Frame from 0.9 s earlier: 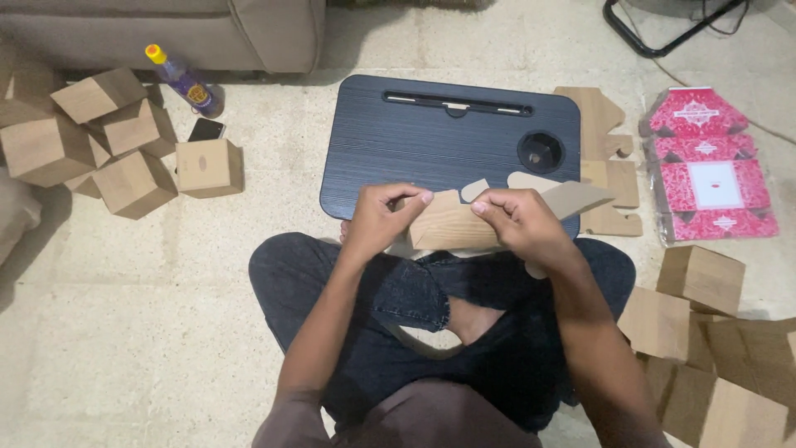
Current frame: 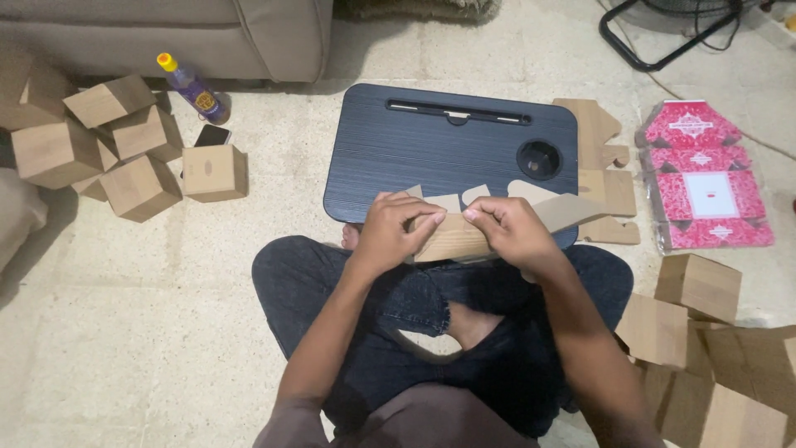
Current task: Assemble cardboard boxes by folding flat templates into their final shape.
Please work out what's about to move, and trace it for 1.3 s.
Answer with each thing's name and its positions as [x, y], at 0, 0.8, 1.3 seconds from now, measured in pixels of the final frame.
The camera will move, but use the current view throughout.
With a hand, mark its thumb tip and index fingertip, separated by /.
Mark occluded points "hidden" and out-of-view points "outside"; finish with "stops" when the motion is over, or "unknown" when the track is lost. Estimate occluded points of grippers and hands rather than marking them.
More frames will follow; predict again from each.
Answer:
brown cardboard box template: [473, 233] [455, 230] [450, 250]
left hand: [439, 216]/[446, 211] [413, 212]/[415, 206] [428, 238]/[421, 238]
right hand: [469, 210]/[462, 227] [503, 228]/[503, 230] [467, 226]/[469, 218]

